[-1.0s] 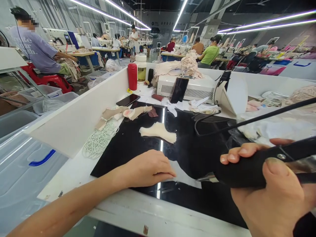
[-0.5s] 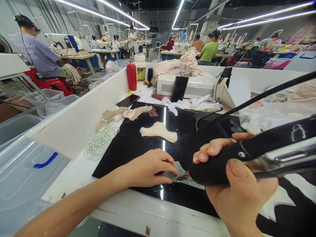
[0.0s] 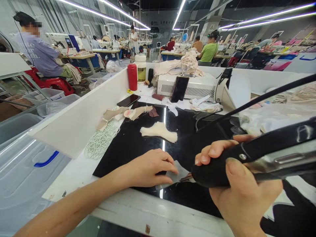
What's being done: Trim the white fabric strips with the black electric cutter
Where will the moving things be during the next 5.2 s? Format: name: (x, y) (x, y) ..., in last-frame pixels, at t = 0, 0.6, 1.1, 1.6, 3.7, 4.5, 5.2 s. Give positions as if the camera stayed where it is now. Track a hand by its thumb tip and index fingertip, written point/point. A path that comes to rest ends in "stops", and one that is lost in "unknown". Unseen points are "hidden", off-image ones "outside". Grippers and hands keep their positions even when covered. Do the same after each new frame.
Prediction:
black electric cutter: (254, 157) (263, 166) (260, 178) (289, 166) hidden (285, 138) (285, 138)
sheer white fabric piece: (177, 174) (184, 175) (183, 175) (185, 177) (178, 178) (168, 156) (159, 132)
left hand: (172, 183)/(178, 177) (176, 199)/(183, 182) (176, 200)/(185, 186) (180, 201)/(181, 186) (168, 168)/(169, 171) (166, 151)/(168, 147) (156, 126)/(161, 121)
right hand: (220, 151)/(235, 140) (236, 162)/(247, 146) (245, 178)/(246, 154) (269, 153)/(281, 143) unknown

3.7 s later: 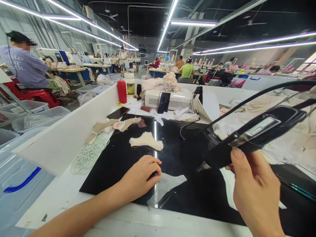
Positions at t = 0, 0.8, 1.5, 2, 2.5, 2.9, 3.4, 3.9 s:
sheer white fabric piece: (165, 185) (155, 164) (148, 141) (150, 142) (146, 138) stops
left hand: (157, 177)/(158, 180) (154, 160)/(156, 156) (146, 137)/(150, 131) (145, 137)/(148, 132) (154, 147)/(160, 145) (197, 197)/(200, 201) (220, 213)/(214, 200) (224, 216)/(216, 199)

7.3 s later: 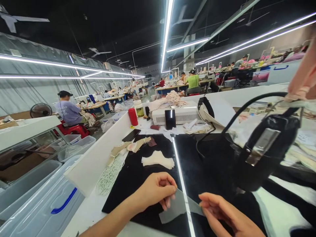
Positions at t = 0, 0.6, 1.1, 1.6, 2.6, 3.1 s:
sheer white fabric piece: (179, 206) (190, 205) (190, 203) stops
narrow sheer white fabric strip: (296, 192) (296, 192) (296, 192) (304, 192) outside outside
left hand: (179, 191)/(174, 190) (186, 197)/(186, 196) (181, 197)/(187, 199) (179, 196)/(186, 198) (176, 193)/(186, 199) (177, 193)/(186, 199)

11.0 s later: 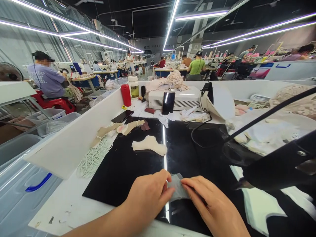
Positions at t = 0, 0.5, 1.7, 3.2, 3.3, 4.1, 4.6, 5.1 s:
black electric cutter: (284, 165) (284, 165) (284, 165) hidden (283, 152) (249, 150) (246, 151) (236, 149)
sheer white fabric piece: (178, 183) (175, 186) (179, 187) (191, 201) stops
narrow sheer white fabric strip: (177, 188) (176, 189) (180, 190) (193, 201) stops
left hand: (172, 190)/(169, 189) (172, 188)/(165, 196) (175, 193)/(179, 194) (187, 210)/(183, 203) (186, 209)/(184, 203) (189, 208)/(182, 205) (188, 207)/(181, 205) (187, 210)/(182, 204)

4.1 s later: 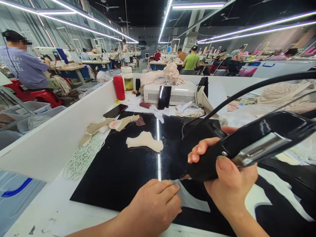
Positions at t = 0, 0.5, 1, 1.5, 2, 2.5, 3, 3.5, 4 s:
black electric cutter: (249, 146) (246, 148) (236, 146) (250, 143) (314, 177) (309, 175) outside (285, 174) (238, 167)
sheer white fabric piece: (187, 197) (187, 197) (187, 197) (187, 197) (187, 197) (187, 197) (187, 197) (180, 193) (168, 192)
narrow sheer white fabric strip: (188, 197) (188, 197) (188, 197) (188, 197) (188, 197) (188, 197) (188, 197) (182, 193) (169, 190)
left hand: (185, 204)/(178, 201) (184, 203)/(177, 201) (183, 205)/(177, 200) (187, 210)/(178, 200) (189, 219)/(181, 201) (186, 216)/(180, 200) (187, 215)/(181, 200) (174, 205)/(173, 191) (155, 203)/(155, 204)
right hand: (216, 153)/(220, 132) (214, 152)/(215, 136) (207, 153)/(211, 133) (212, 152)/(226, 129) (276, 184)/(285, 153) (263, 177)/(281, 154) (274, 185)/(287, 159) (270, 190)/(266, 158) (209, 189)/(210, 158)

